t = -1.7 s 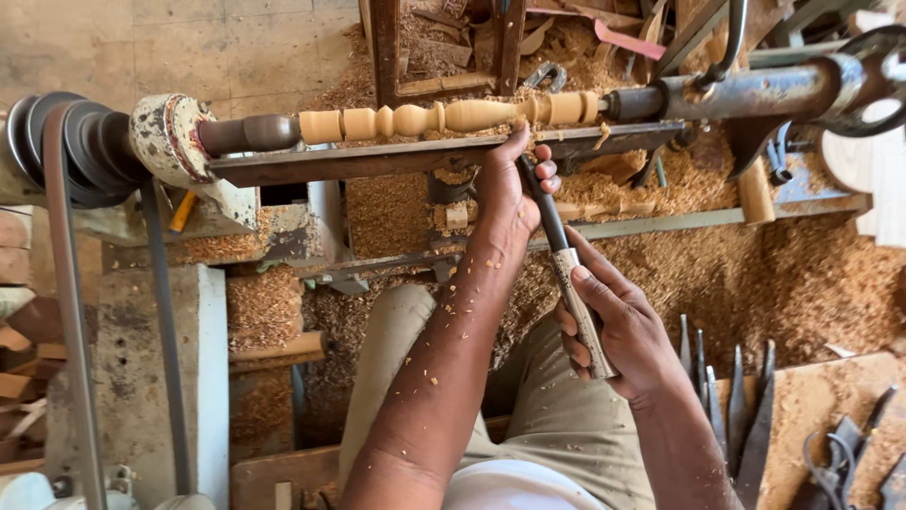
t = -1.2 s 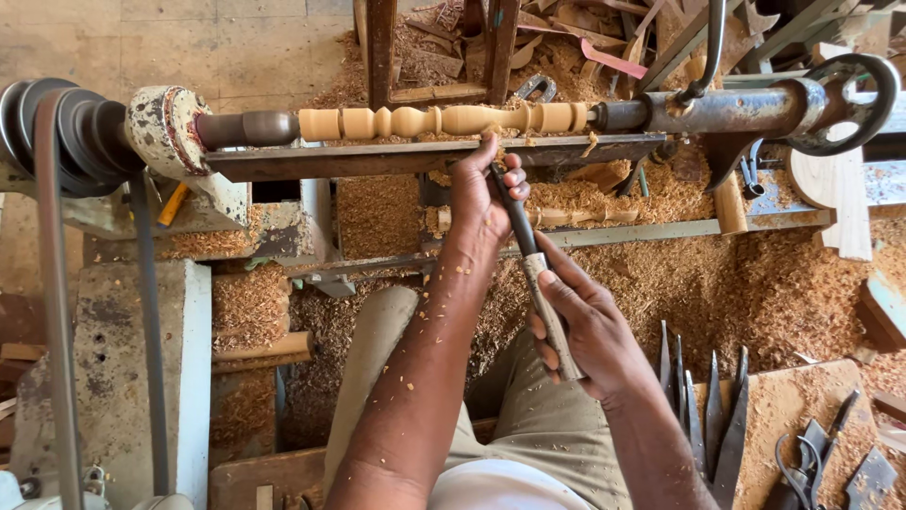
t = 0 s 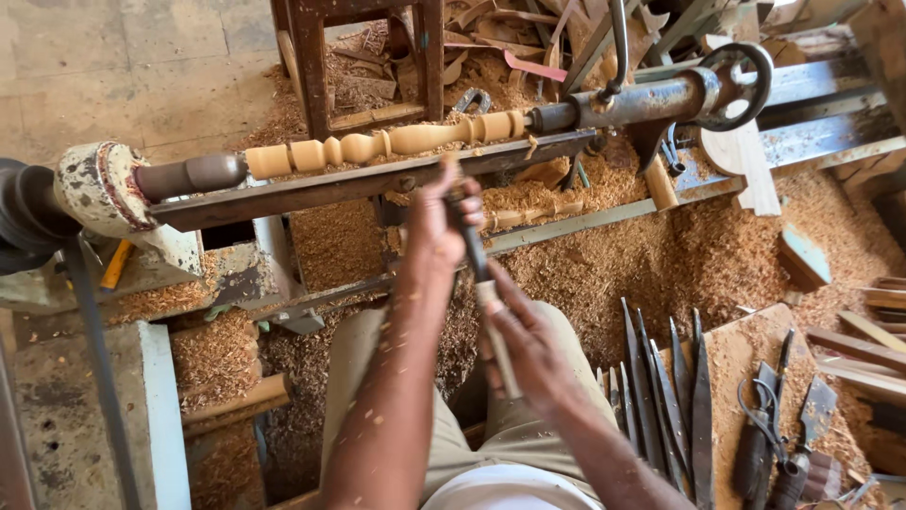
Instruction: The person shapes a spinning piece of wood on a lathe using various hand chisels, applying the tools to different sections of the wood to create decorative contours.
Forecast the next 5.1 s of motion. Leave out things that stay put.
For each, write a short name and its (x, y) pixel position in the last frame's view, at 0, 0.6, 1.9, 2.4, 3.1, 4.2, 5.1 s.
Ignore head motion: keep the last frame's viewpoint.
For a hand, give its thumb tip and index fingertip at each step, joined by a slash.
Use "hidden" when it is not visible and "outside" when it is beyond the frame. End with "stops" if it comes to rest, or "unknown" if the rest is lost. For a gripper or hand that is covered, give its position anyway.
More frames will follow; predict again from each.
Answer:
turning chisel with pale wooden handle: (481, 278) (538, 260) (546, 259) (548, 253) (540, 263) (524, 261) (516, 263)
left hand: (448, 161)/(456, 172) (498, 145)/(501, 153) (490, 149)/(495, 156) (494, 146)/(499, 152) (484, 151)/(488, 157) (498, 150)/(502, 157) (486, 151)/(491, 156)
right hand: (496, 306)/(492, 261) (558, 279)/(548, 238) (572, 270)/(553, 235) (575, 265)/(555, 230) (557, 273)/(542, 237) (530, 279)/(529, 243) (527, 286)/(523, 244)

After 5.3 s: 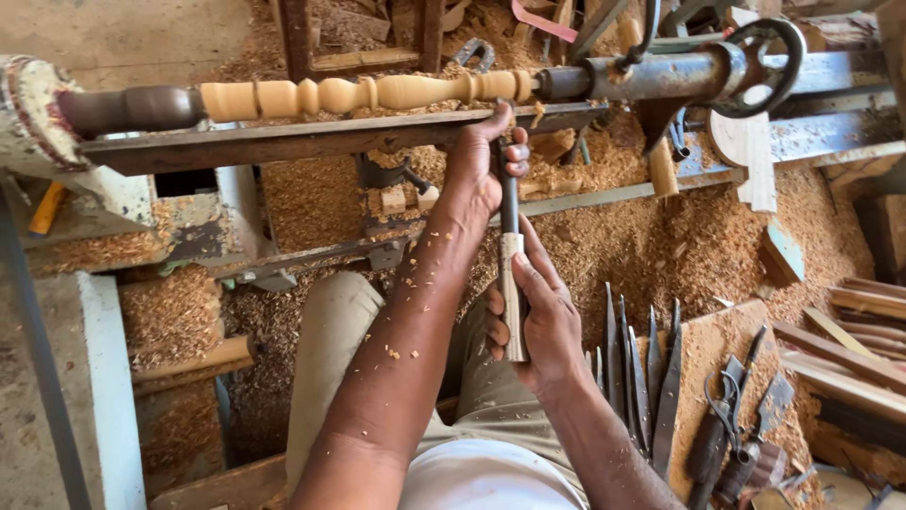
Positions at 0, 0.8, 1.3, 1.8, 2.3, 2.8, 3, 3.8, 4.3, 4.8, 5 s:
turning chisel with pale wooden handle: (511, 235) (509, 236) (500, 237) (522, 235) (519, 235) (520, 233) (523, 231) (516, 233) (506, 236) (536, 222) (524, 229)
left hand: (504, 106)/(507, 115) (488, 102)/(490, 110) (493, 104)/(498, 108) (514, 107)/(515, 109) (499, 106)/(500, 108) (487, 104)/(489, 112) (479, 101)/(484, 111) (471, 102)/(474, 113) (475, 103)/(477, 114) (468, 101)/(474, 109) (466, 101)/(469, 111)
right hand: (519, 260)/(521, 214) (522, 256)/(517, 211) (513, 260)/(511, 213) (535, 255)/(532, 212) (532, 254)/(528, 209) (535, 253)/(527, 209) (540, 250)/(527, 208) (538, 253)/(526, 210) (526, 258)/(519, 215) (562, 240)/(536, 200) (549, 245)/(532, 206)

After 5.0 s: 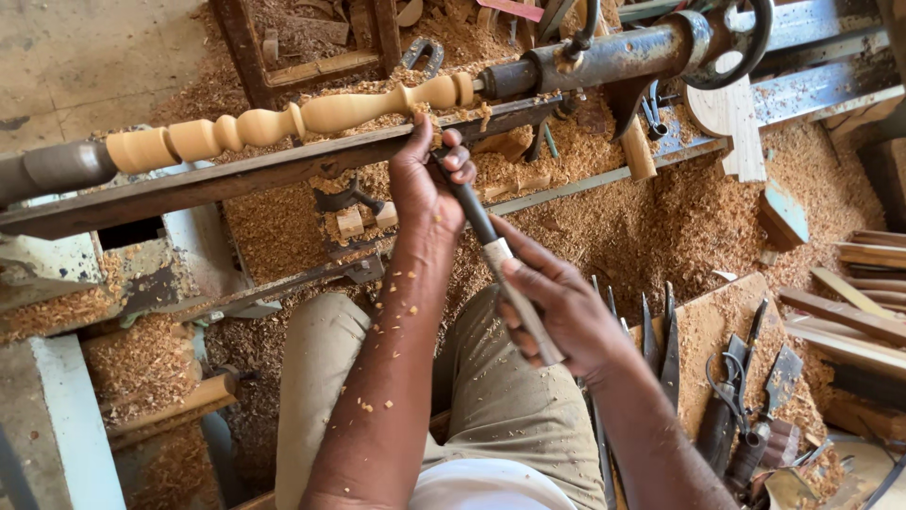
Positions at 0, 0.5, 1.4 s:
turning chisel with pale wooden handle: (493, 244) (467, 253) (486, 253)
left hand: (419, 116)/(425, 125) (446, 116)/(449, 125) (446, 116)/(451, 126)
right hand: (512, 264)/(496, 220) (475, 281)/(478, 229) (503, 278)/(494, 230)

